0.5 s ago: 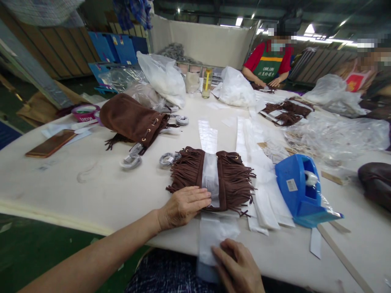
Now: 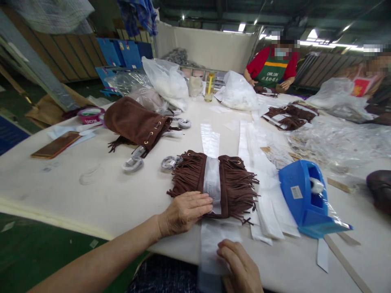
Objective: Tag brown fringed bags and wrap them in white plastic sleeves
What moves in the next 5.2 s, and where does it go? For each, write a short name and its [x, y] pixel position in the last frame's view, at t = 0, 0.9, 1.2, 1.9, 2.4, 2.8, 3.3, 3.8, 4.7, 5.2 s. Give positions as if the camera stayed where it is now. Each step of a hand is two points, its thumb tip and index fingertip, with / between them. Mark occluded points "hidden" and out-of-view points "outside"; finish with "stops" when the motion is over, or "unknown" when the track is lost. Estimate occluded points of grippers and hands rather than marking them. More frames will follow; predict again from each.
white plastic sleeve: [212, 252] [199, 246] [205, 231] [216, 207] [219, 206] [218, 202] [218, 203] [219, 202] [215, 203] [216, 204]
left hand: [203, 213]/[213, 209] [207, 218]/[215, 215] [209, 218]/[216, 216] [210, 213]/[211, 199] [211, 204]/[218, 195] [212, 199]/[216, 192] [214, 197]/[215, 191] [218, 198]/[221, 191] [212, 200]/[224, 194] [213, 200]/[225, 194]
right hand: [228, 259]/[215, 253] [208, 243]/[199, 245] unknown

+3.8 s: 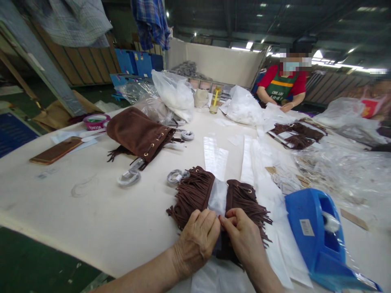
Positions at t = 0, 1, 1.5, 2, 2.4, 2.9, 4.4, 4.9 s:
brown fringed bag: [219, 210] [219, 210] [219, 210] [219, 210] [219, 210] [219, 210] [217, 206] [215, 196]
white plastic sleeve: [218, 232] [213, 233] [215, 235] [217, 230] [219, 224] [218, 224] [215, 209] [216, 197]
left hand: [216, 233]/[221, 221] [210, 231]/[225, 225] [211, 232]/[225, 225] [214, 237]/[222, 222] [213, 232]/[221, 221] [214, 234]/[220, 221] [204, 170]/[203, 170] [198, 165]/[195, 168]
right hand: [222, 216]/[225, 219] [376, 267]/[364, 270] outside [236, 237]/[243, 255] [217, 206]/[219, 213] [218, 212]/[220, 197] [218, 224]/[211, 213] unknown

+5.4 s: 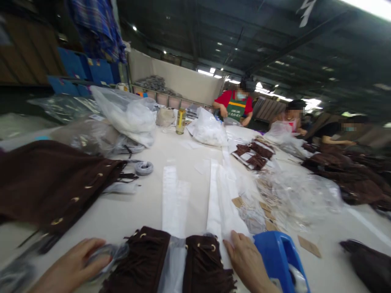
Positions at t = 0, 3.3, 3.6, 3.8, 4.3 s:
brown hang tag with string: hidden [297, 195] [306, 196] [296, 208] [271, 240]
right hand: [235, 242]/[233, 241] [301, 193]/[296, 197] [312, 195]/[309, 201] [306, 205]/[299, 210] [293, 247]/[281, 247]

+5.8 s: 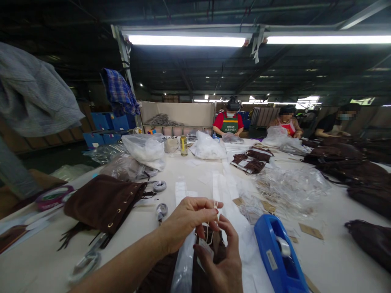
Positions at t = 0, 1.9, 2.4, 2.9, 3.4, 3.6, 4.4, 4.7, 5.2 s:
brown fringed bag: [183, 269] [183, 269] [183, 269] [180, 260] [179, 264] stops
brown hang tag with string: [205, 251] [186, 276] hidden hidden hidden hidden hidden hidden hidden
left hand: [219, 213]/[216, 225] [186, 209]/[185, 212] [181, 247]/[183, 249] [161, 225]/[162, 225] [158, 226]/[162, 225] [159, 227]/[160, 226] [152, 231]/[156, 221] [160, 231]/[160, 233] [160, 233]/[161, 236]

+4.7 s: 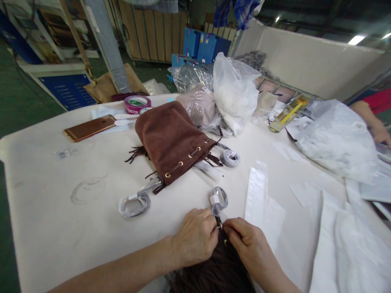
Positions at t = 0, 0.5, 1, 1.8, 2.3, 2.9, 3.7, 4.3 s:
brown hang tag with string: hidden hidden hidden hidden hidden [241, 228] [239, 231] [214, 279]
left hand: [215, 231]/[214, 234] [213, 230]/[212, 233] [198, 220]/[197, 229] [199, 217]/[199, 223] [216, 221]/[223, 223] [211, 220]/[211, 220] [206, 225]/[206, 220] [210, 248]/[211, 240]
right hand: [227, 227]/[221, 236] [223, 221]/[216, 229] [223, 225]/[214, 221] [221, 223]/[215, 226] [223, 223]/[218, 226] [243, 233]/[232, 217] [242, 232]/[248, 235] [215, 253]/[218, 254]

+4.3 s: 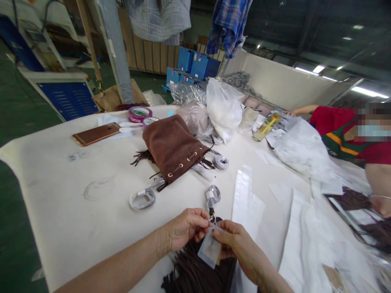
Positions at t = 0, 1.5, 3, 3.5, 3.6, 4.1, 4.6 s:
brown fringed bag: [209, 273] [210, 267] [213, 270] [209, 272] [208, 273] [200, 284] [200, 289]
brown hang tag with string: [211, 247] [166, 208] [178, 210] stops
coiled strap wrapped in plastic: [213, 195] [213, 195] [218, 197] [244, 225] [246, 233] [239, 245] [235, 246]
left hand: [207, 225]/[208, 222] [164, 211]/[170, 210] [220, 204]/[211, 199] [235, 230]/[234, 218] [236, 233]/[237, 224] [229, 241]/[232, 239] [224, 243]/[235, 244]
right hand: [211, 229]/[213, 233] [214, 228]/[216, 223] [233, 238]/[229, 233] [230, 254]/[226, 253] unknown

